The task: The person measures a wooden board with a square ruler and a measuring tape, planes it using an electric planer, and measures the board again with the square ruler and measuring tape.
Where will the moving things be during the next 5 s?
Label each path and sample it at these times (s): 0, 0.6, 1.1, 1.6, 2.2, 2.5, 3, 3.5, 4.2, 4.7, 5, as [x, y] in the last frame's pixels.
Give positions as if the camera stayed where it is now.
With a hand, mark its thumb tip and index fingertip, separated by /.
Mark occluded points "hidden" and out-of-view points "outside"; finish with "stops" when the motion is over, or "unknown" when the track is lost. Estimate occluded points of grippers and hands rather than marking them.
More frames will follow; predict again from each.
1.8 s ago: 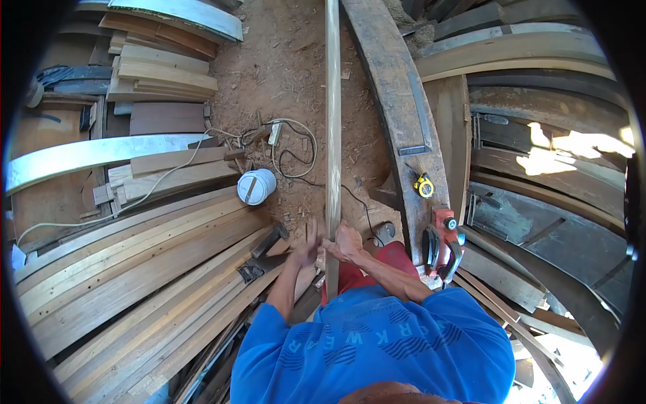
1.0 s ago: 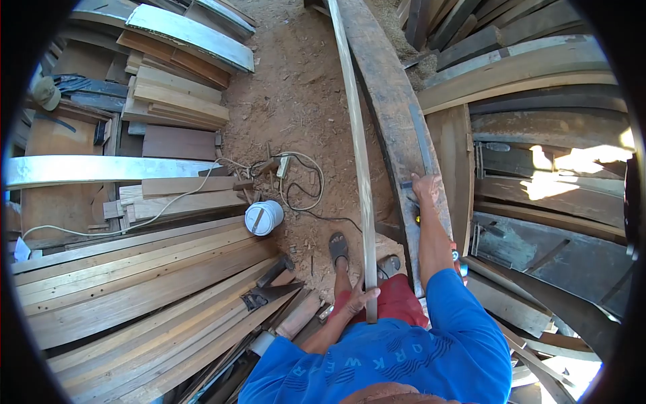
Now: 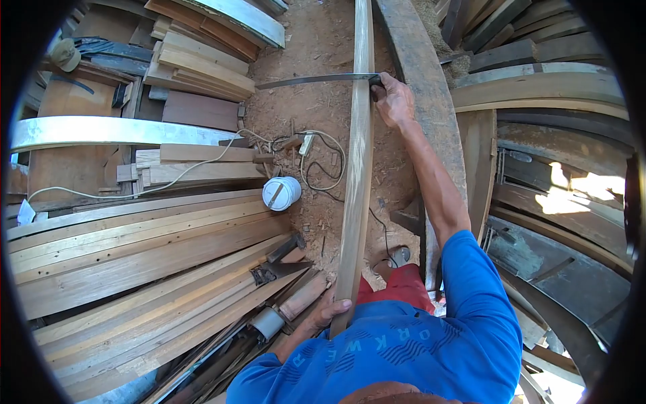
long wooden board: [359, 157] [360, 174] [389, 193] [510, 262] [565, 319] hidden hidden hidden [523, 209] [455, 159] [472, 169]
metal square ruler with black handle: [338, 78] [335, 129] [403, 119] [504, 245] [462, 293] [467, 288] [469, 282] [477, 292] [488, 284] stops
yellow measuring tape: [445, 214] [445, 214] [445, 214] [445, 214] [445, 214] [445, 214] [445, 214] [445, 214] [445, 214] [486, 245] [473, 316]
left hand: [347, 305]/[352, 277] [352, 305]/[353, 274] [349, 299]/[364, 286] [370, 288]/[425, 279] [485, 286]/[532, 261] [582, 319]/[607, 270] unknown
right hand: [377, 87]/[378, 84] [382, 140]/[379, 136] [417, 153]/[417, 153] [494, 266]/[491, 264] [439, 312]/[443, 311] [439, 313]/[443, 311] [458, 304]/[457, 306] [483, 278]/[481, 278] [448, 228]/[463, 210] [479, 249]/[496, 237] [467, 317]/[481, 314]

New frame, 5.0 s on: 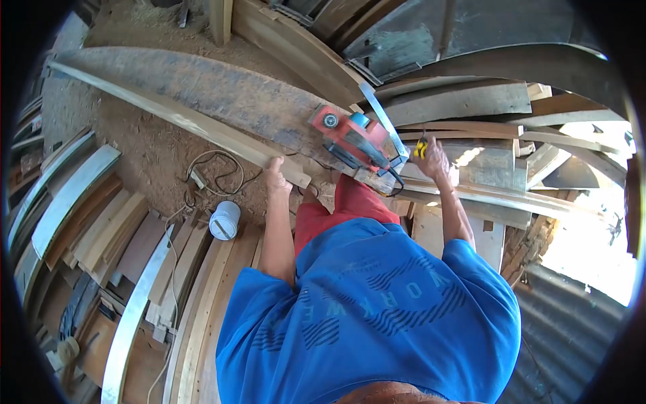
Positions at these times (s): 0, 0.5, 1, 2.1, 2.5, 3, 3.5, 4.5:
long wooden board: [187, 121] [182, 120] [165, 123] [176, 102] [153, 63] stops
yellow measuring tape: [421, 149] [395, 175] stops
red electric planer: [355, 139] [355, 139] [349, 140] [306, 120] [271, 125] [263, 138] [214, 117] [159, 102]
left hand: [280, 157]/[279, 153] [277, 152]/[275, 150] [281, 171]/[274, 169] [231, 109]/[212, 117] [331, 186]/[329, 165] [312, 208]/[309, 202] [290, 206]/[285, 201] [249, 205]/[248, 203]
right hand: [414, 158]/[428, 139] [401, 186]/[402, 163] [361, 154]/[365, 133] [305, 138]/[308, 125] [261, 134]/[277, 140] [263, 156]/[276, 154] [199, 126]/[217, 126] [136, 106]/[152, 107]

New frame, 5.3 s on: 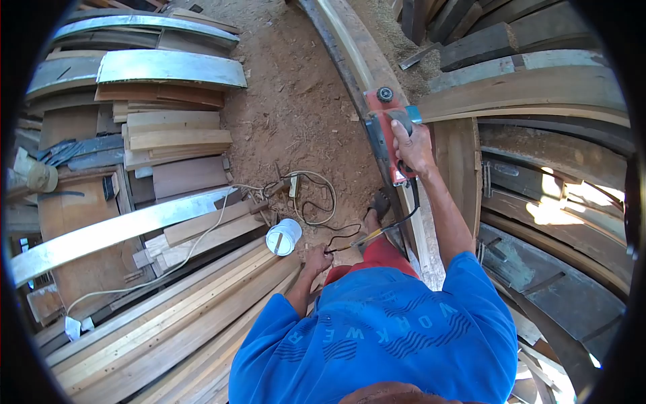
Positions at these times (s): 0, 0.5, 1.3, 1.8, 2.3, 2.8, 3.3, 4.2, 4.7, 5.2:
red electric planer: [392, 133] [380, 102] [356, 52] [343, 27] [329, 10] outside outside outside outside outside
left hand: [329, 255]/[328, 252] [314, 222]/[312, 220] [305, 182]/[304, 181] [303, 168]/[302, 168] [296, 149]/[295, 149] [288, 134]/[287, 136] [282, 108]/[280, 110] [266, 70]/[265, 73] [266, 51]/[266, 55] [261, 30]/[260, 33]
right hand: [393, 122]/[393, 128] [380, 92]/[382, 108] [354, 43]/[359, 57] [341, 19]/[345, 32] [326, 1]/[331, 13] outside outside outside outside outside

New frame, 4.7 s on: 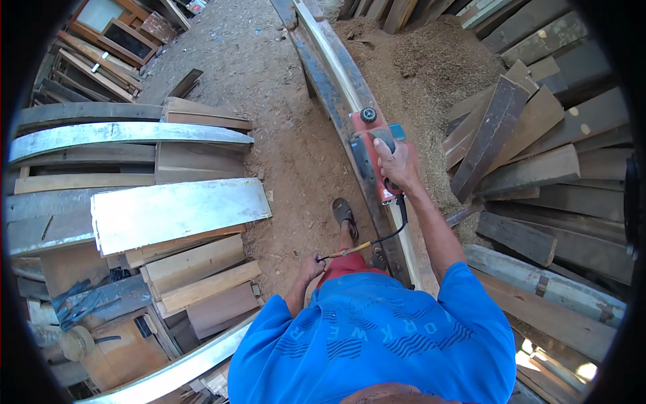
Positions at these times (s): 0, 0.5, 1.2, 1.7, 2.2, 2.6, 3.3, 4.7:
long wooden board: [397, 217] [397, 217] [397, 217] [397, 217] [397, 217] [397, 217] [397, 217] [370, 134]
red electric planer: [376, 151] [356, 100] [335, 63] [321, 40] [308, 15] [302, 8] outside [457, 219]
left hand: [323, 262]/[320, 261] [311, 224]/[308, 224] [323, 184]/[317, 176] [324, 86]/[314, 88] [323, 80]/[312, 84] [315, 69]/[306, 71] [315, 71]/[307, 73] [387, 215]/[399, 200]
right hand: [376, 139]/[377, 145] [353, 89]/[358, 103] [329, 51]/[334, 64] [317, 27]/[323, 39] [303, 4]/[312, 18] outside/[305, 7] outside [485, 218]/[471, 219]

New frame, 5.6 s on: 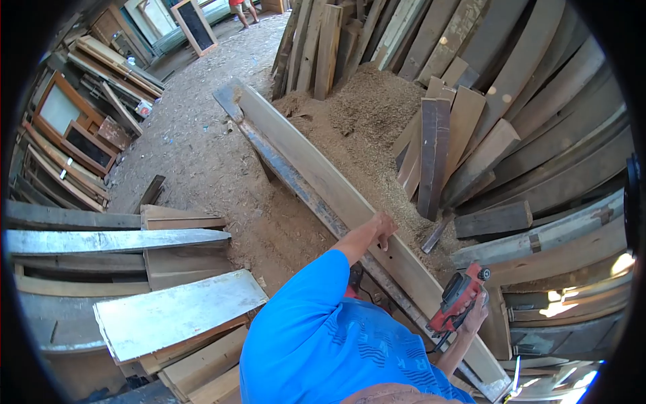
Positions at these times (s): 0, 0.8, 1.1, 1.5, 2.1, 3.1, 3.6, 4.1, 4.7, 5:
long wooden board: [363, 217] [406, 278] [415, 286] [424, 294] [440, 317] [460, 350] [458, 357] [446, 346] [425, 317] [442, 333]
red electric planer: [459, 300] [440, 351] [410, 376] [377, 381] [390, 395] outside outside [507, 390] stops
left hand: [382, 251]/[390, 231] [385, 246]/[390, 229] [386, 247]/[391, 227] [383, 248]/[391, 228] [401, 289]/[412, 279] [475, 370]/[486, 375] [481, 380]/[493, 375] [479, 380]/[487, 372] [478, 388]/[477, 379] [483, 388]/[476, 379]
right hand: [484, 293]/[473, 295] [456, 348]/[446, 351] [430, 373]/[419, 374] [395, 382]/[384, 383] [408, 395]/[396, 395] outside outside [511, 392]/[506, 393] [491, 392]/[495, 385] outside/[502, 402]

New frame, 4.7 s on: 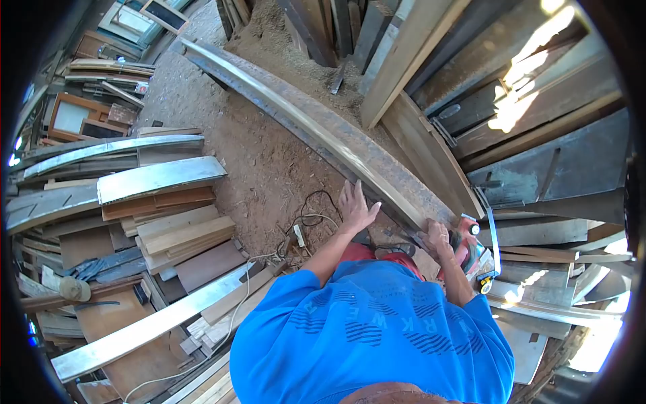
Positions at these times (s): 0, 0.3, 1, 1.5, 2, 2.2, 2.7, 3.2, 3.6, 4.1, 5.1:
long wooden board: [318, 136] [324, 144] [342, 216] [267, 232] [256, 241] [252, 266] [244, 247] [255, 246] [259, 251] [247, 245] [256, 226]
metal square ruler with black handle: [495, 242] [495, 242] [496, 248] [491, 259] [519, 215] [500, 129] [221, 166] [212, 194] [212, 193] [237, 141] [277, 204]
left hand: [377, 207]/[356, 180] [369, 196]/[365, 189] [302, 197]/[328, 191] [253, 192]/[257, 191] [235, 201]/[241, 200] [250, 240]/[261, 238] [284, 321]/[310, 313] [293, 344]/[326, 327] [293, 343]/[325, 326] [287, 340]/[320, 323] [247, 225]/[272, 205]
right hand: [419, 234]/[427, 224] [413, 252]/[425, 242] [492, 270]/[499, 274] [495, 263]/[493, 272] [516, 219]/[519, 218] [506, 187]/[509, 180] [252, 182]/[253, 175] [233, 189]/[228, 185] [234, 192]/[228, 188] [253, 179]/[255, 177] [278, 246]/[282, 229]

